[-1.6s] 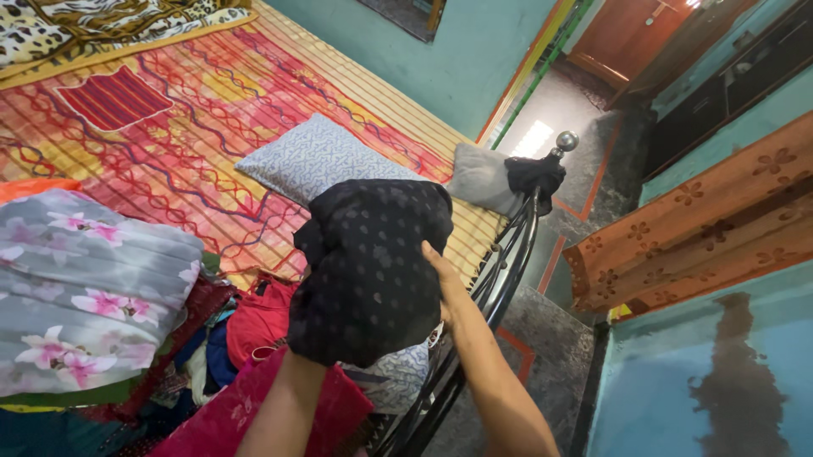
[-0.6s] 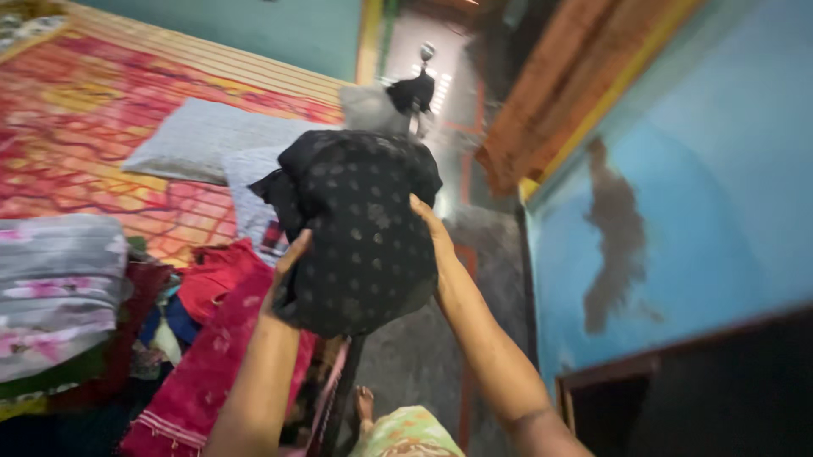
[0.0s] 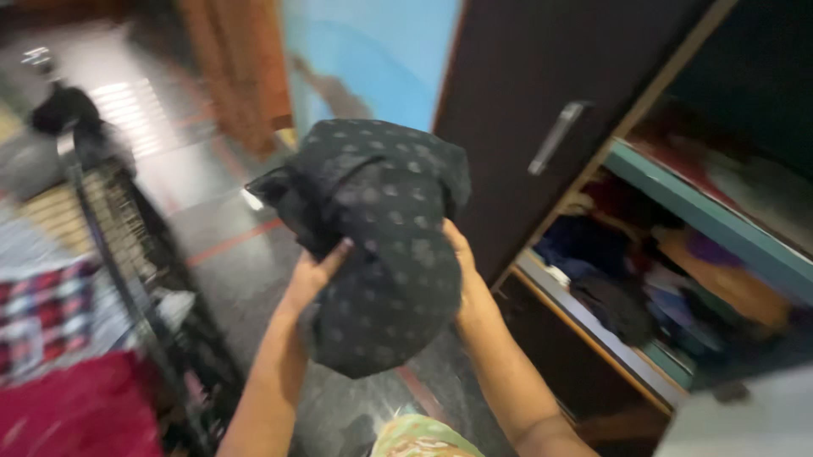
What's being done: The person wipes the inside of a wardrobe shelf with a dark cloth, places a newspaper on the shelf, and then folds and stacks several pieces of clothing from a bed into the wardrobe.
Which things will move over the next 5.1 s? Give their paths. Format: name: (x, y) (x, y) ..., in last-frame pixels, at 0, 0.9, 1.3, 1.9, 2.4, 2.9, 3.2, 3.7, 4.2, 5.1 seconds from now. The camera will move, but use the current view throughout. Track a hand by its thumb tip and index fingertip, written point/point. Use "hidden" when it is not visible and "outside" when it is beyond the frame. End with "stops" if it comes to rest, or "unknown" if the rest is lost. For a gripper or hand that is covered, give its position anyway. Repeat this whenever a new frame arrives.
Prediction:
black dotted folded garment: (375, 241) (656, 161) (591, 132) (651, 31) (606, 27) (618, 31) (617, 39) (638, 5) (603, 18) (635, 7)
wardrobe door, dark brown with white inside and metal handle: (546, 114) (522, 67) (447, 87) (392, 65) (392, 65) (392, 65) (392, 65) (392, 65) (392, 65) (499, 75)
left hand: (350, 238)/(346, 224) (574, 88)/(562, 87) (494, 63)/(473, 39) (612, 73)/(607, 27) (638, 53)/(640, 12) (613, 66)/(603, 35) (608, 71)/(599, 40) (613, 74)/(596, 31) (603, 82)/(585, 49) (564, 127)/(548, 114)
right hand: (438, 215)/(408, 217) (675, 167)/(646, 161) (611, 140)/(585, 134) (704, 19)/(671, 13) (636, 23)/(666, 26) (582, 23)/(588, 18) (583, 29)/(595, 12) (590, 52)/(614, 13) (591, 21)/(603, 0) (588, 91)/(591, 29)

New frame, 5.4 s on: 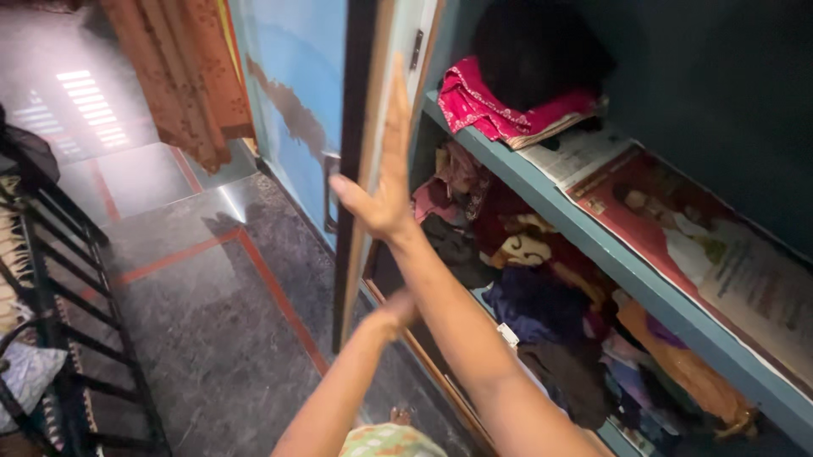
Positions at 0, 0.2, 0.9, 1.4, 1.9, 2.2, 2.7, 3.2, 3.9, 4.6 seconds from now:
wardrobe door, dark brown with white inside and metal handle: (379, 146) (337, 132) (343, 103) (367, 17) stops
left hand: (445, 293)/(453, 287) (442, 316)/(471, 351) (350, 352)/(399, 345) (229, 381)/(295, 363) outside outside outside outside outside outside
right hand: (334, 183)/(388, 84) (233, 158)/(288, 54) (146, 169)/(132, 112) outside outside outside outside outside outside outside

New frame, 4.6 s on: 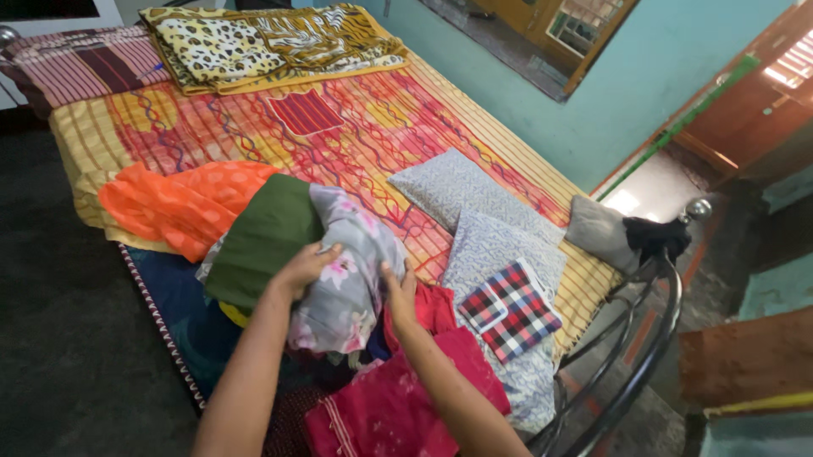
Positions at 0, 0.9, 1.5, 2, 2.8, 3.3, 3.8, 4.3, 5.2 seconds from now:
grey folded garment with pink flowers: (346, 269) outside hidden hidden hidden hidden hidden hidden hidden
left hand: (339, 248)/(348, 251) outside/(631, 406) unknown
right hand: (384, 267)/(405, 259) outside outside unknown

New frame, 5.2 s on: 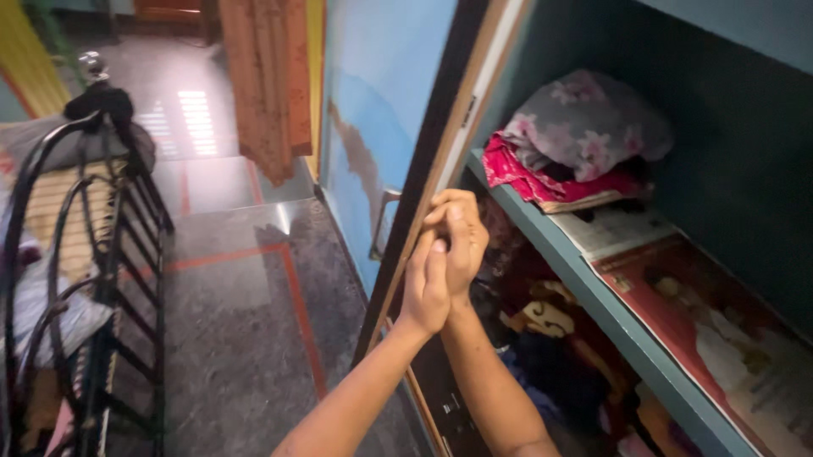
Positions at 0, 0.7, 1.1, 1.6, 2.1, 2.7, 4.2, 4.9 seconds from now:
left hand: (436, 246)/(442, 214) outside outside outside outside outside outside outside
right hand: (455, 209)/(432, 223) outside outside outside outside outside outside outside

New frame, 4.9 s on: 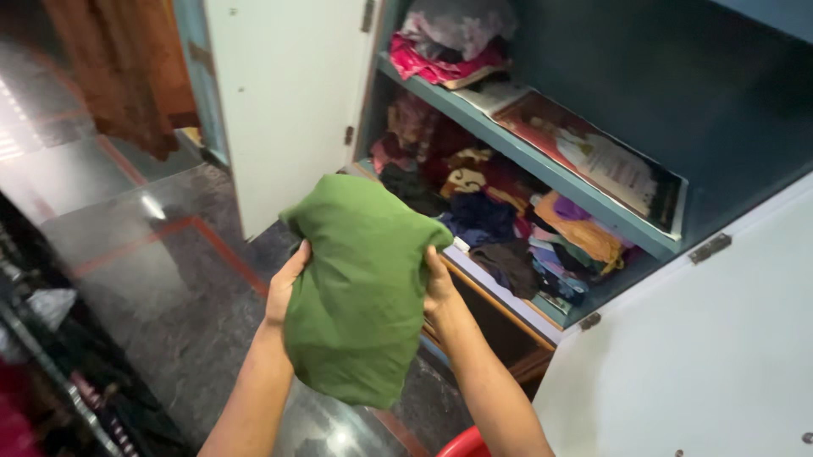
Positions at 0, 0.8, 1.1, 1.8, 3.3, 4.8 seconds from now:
green folded garment: (358, 289) (450, 100) (490, 47) (453, 14) (465, 36) (464, 51)
left hand: (307, 242)/(349, 238) (377, 132)/(393, 139) (418, 98)/(424, 103) (453, 71)/(432, 47) (461, 46)/(456, 19) (429, 31)/(400, 13)
right hand: (426, 249)/(391, 237) (490, 75)/(468, 67) (527, 19)/(506, 13) (497, 11)/(484, 14) (438, 33)/(442, 20) (416, 35)/(399, 2)

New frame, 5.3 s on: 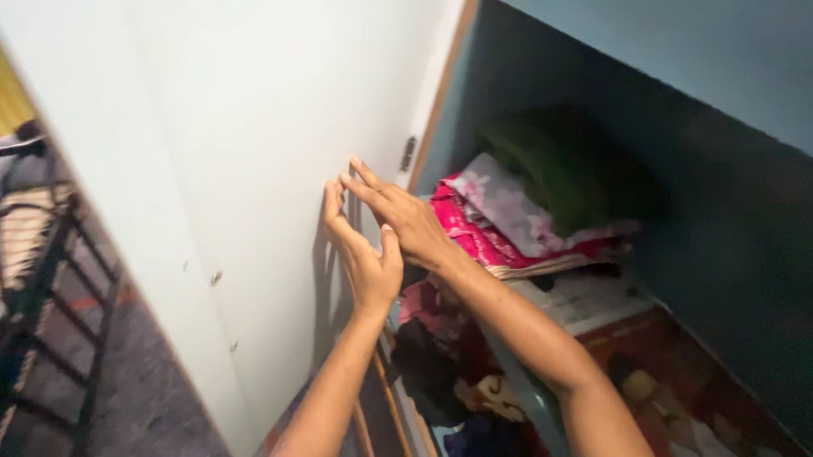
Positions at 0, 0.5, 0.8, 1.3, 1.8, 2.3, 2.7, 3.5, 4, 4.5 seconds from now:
left hand: (385, 227)/(330, 188) outside/(19, 441) outside outside outside outside outside outside outside outside
right hand: (368, 223)/(344, 174) (117, 443)/(38, 439) outside outside outside outside outside outside outside outside

